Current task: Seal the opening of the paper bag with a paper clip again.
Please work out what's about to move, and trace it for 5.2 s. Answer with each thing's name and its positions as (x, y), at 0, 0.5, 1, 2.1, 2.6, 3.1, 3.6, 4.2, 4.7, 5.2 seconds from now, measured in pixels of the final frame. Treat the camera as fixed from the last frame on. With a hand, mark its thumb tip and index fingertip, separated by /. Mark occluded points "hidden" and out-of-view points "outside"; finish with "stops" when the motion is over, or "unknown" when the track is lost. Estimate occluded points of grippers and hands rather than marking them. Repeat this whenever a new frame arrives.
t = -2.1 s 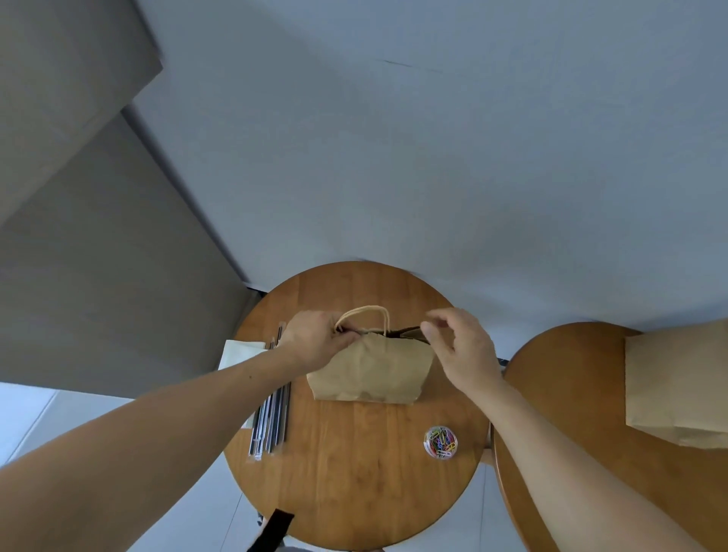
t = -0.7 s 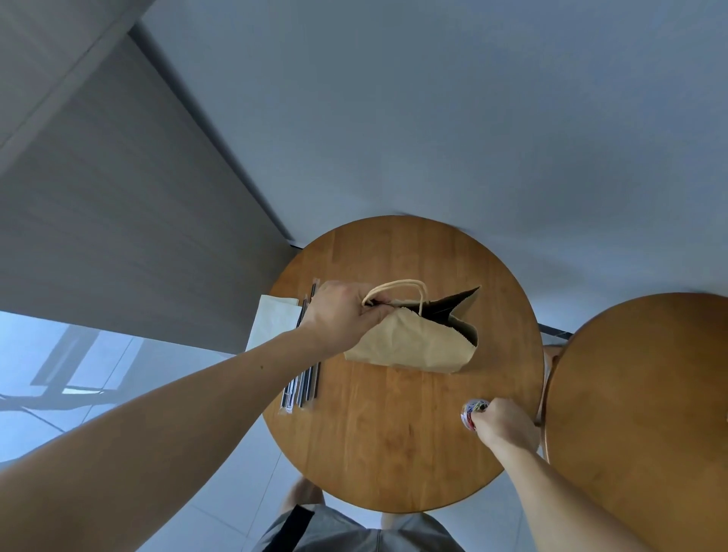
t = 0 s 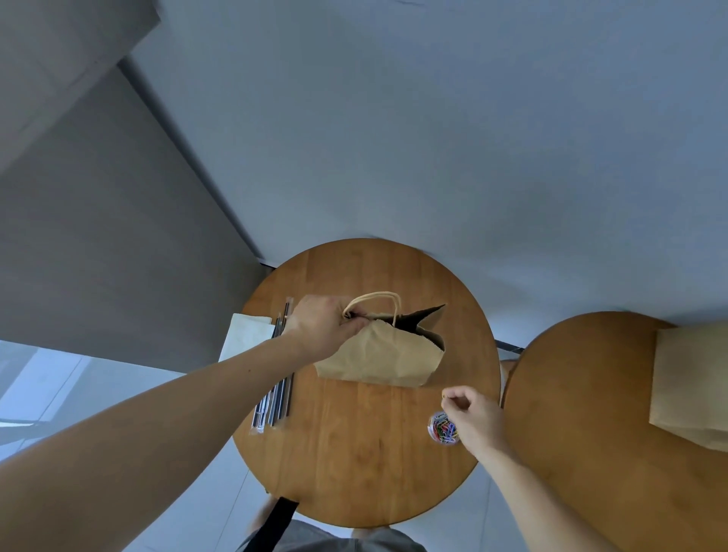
brown paper bag: (382, 351) (364, 354) (356, 353) (363, 350) (360, 348) (363, 348) (364, 345) (360, 346) (362, 351) (365, 345)
yellow paper clip: (448, 396) (376, 317) hidden hidden (364, 306) (362, 304) (361, 302) (359, 310) (362, 312) (365, 314)
left hand: (365, 317)/(365, 319) (363, 312)/(367, 313) (354, 308)/(336, 320) (358, 304)/(361, 309) (353, 305)/(356, 312) (355, 305)/(355, 314) (349, 305)/(355, 309) (347, 305)/(343, 316) (351, 310)/(344, 322) (341, 324)/(346, 299)
right hand: (443, 401)/(441, 397) (379, 329)/(375, 321) (364, 304)/(362, 300) (371, 305)/(366, 300) (368, 300)/(364, 296) (368, 302)/(374, 306) (365, 292)/(359, 293) (361, 300)/(368, 305) (360, 310)/(372, 312) (401, 309)/(409, 281)

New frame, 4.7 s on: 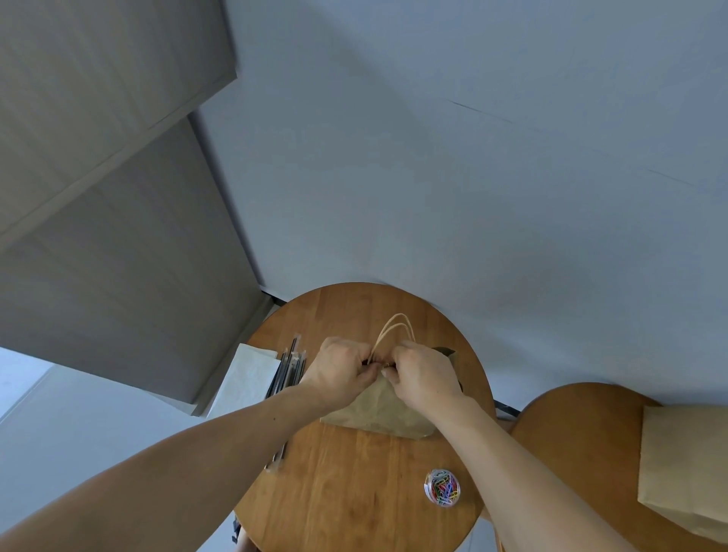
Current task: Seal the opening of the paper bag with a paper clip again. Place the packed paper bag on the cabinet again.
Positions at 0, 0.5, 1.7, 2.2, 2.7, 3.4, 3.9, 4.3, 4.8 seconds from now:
brown paper bag: (381, 405) (383, 397) (365, 300) (123, 19) outside outside outside outside outside
yellow paper clip: (384, 365) (387, 368) (338, 237) hidden hidden outside outside outside outside
left hand: (373, 362)/(367, 374) (364, 375)/(369, 350) (248, 268)/(258, 281) unknown
right hand: (382, 362)/(392, 365) (427, 369)/(436, 342) (452, 273)/(455, 279) unknown

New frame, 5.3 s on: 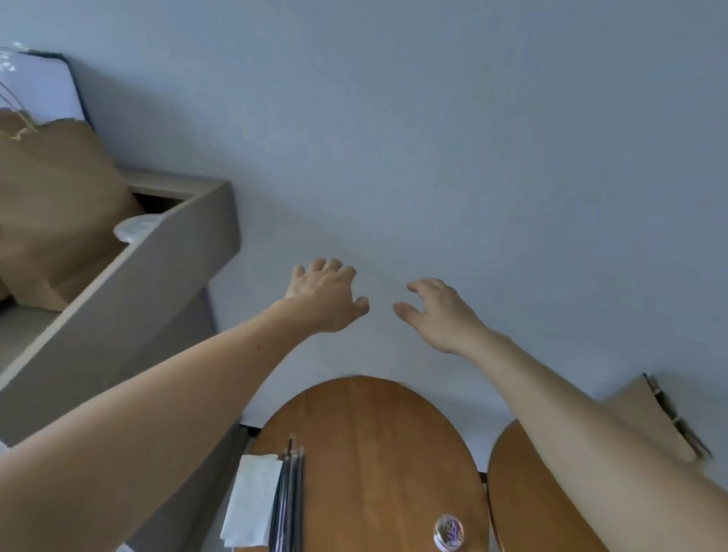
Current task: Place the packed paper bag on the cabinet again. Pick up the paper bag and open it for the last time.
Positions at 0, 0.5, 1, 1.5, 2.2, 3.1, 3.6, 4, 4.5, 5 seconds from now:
brown paper bag: (654, 421) (654, 421) (654, 421) (656, 440) (498, 414) (386, 470) (392, 459) (392, 457) (387, 467) (387, 467)
left hand: (368, 294)/(350, 270) (505, 370)/(488, 345) (607, 408)/(584, 384) (621, 426)/(595, 405) (491, 404)/(470, 386) (397, 493)/(373, 455) (366, 442)/(357, 448) (358, 439)/(349, 442) (371, 458)/(346, 422) (357, 442)/(339, 406)
right hand: (395, 301)/(410, 281) (536, 387)/(553, 371) (668, 438)/(679, 451) (695, 449)/(700, 462) (522, 410)/(530, 418) (389, 462)/(399, 472) (419, 447)/(425, 451) (417, 449)/(426, 449) (410, 465)/(417, 437) (414, 456)/(412, 423)

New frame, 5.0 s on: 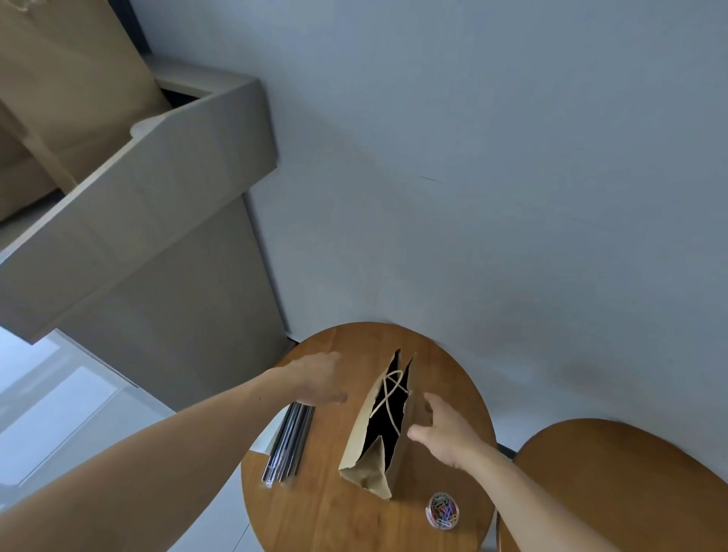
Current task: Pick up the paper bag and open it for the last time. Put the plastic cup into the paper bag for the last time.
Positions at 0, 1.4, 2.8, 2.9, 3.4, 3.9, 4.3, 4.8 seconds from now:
brown paper bag: (379, 429) hidden (375, 424) (375, 428) (377, 427) (396, 433) (406, 416) (401, 416)
clear plastic cup with lid: (146, 127) (147, 147) (423, 325) (415, 330) (419, 355) (398, 404) (379, 426) (369, 423)
left hand: (347, 395)/(342, 352) (71, 143)/(79, 117) (365, 416)/(383, 366) (373, 427)/(375, 384) (351, 394)/(355, 403) (367, 392)/(368, 397) (348, 397)/(349, 396) (344, 393)/(346, 391)
right hand: (407, 427)/(420, 390) (122, 154)/(154, 114) (409, 326)/(450, 289) (403, 330)/(441, 296) (413, 347)/(449, 328) (390, 432)/(397, 372) (372, 438)/(388, 400) (363, 432)/(384, 394)

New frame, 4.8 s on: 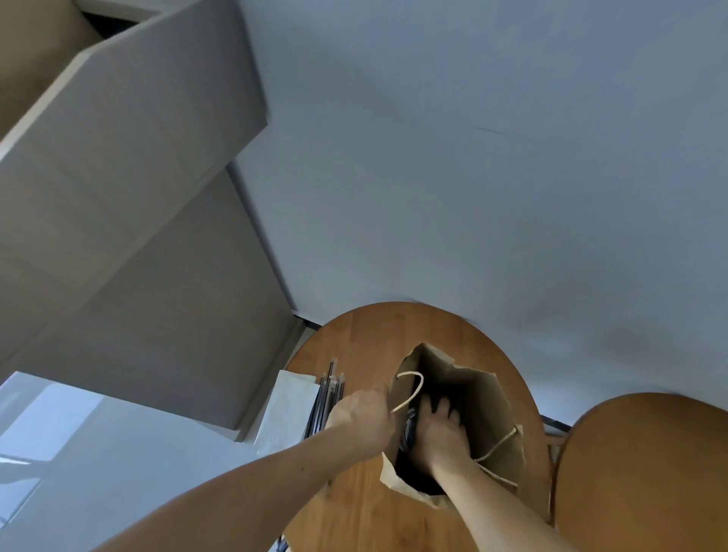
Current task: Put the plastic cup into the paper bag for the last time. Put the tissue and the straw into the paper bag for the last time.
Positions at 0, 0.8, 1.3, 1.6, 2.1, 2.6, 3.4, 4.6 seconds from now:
brown paper bag: (452, 425) (427, 433) stops
white tissue: (287, 413) (287, 413) (287, 413) (273, 407) (273, 407) (276, 407) (282, 399) (296, 389)
wrapped black straw: hidden hidden hidden hidden hidden hidden (332, 431) (340, 418)
left hand: (385, 408)/(385, 403) (318, 363)/(318, 367) (272, 371)/(274, 364) (268, 385)/(275, 377) (265, 386)/(271, 379) (268, 387)/(272, 378) (283, 380)/(286, 382) (294, 375)/(300, 376)
right hand: (406, 442)/(424, 395) (360, 329)/(364, 334) (306, 404)/(312, 421) (302, 414)/(308, 427) (307, 415)/(310, 426) (307, 409)/(308, 415) (327, 437)/(332, 450) (336, 425)/(342, 420)

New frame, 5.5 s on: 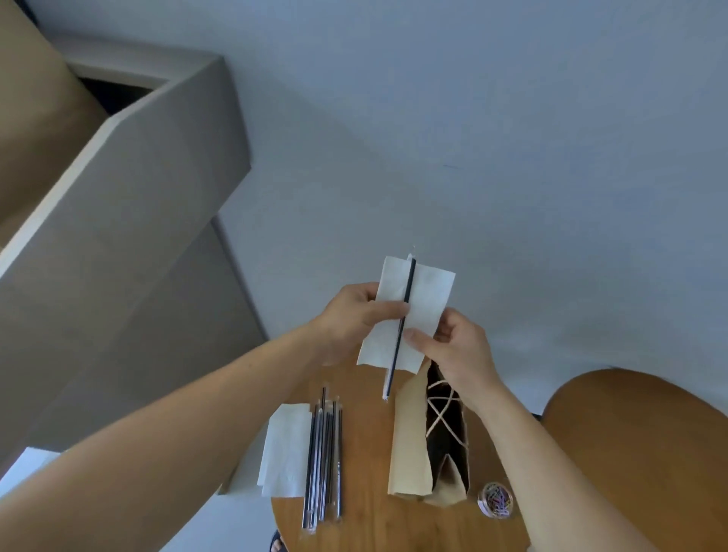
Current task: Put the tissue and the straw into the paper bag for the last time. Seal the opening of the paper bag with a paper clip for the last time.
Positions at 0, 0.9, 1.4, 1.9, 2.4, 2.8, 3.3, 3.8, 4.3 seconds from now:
brown paper bag: (429, 438) (430, 448) (446, 440) (446, 431) (429, 435) (431, 429) (433, 438) (434, 428) (440, 428)
white tissue: (406, 314) (441, 334) (430, 420) (427, 439) (438, 430) hidden hidden hidden hidden
wrapped black straw: (400, 326) (444, 343) (431, 431) (428, 439) (439, 430) hidden hidden hidden hidden
left hand: (404, 306)/(409, 301) (415, 418)/(407, 440) (408, 418)/(408, 439) (402, 417)/(399, 436) (425, 422)/(422, 406) (471, 466)/(456, 420) (430, 408)/(430, 422) (432, 392)/(431, 399) (430, 391)/(429, 396)
right hand: (403, 332)/(414, 313) (439, 347)/(442, 340) (433, 428)/(430, 429) (427, 425)/(428, 430) (470, 361)/(479, 350) (455, 395)/(436, 413) (467, 405)/(466, 375) (471, 389)/(467, 388) (514, 497)/(522, 511)

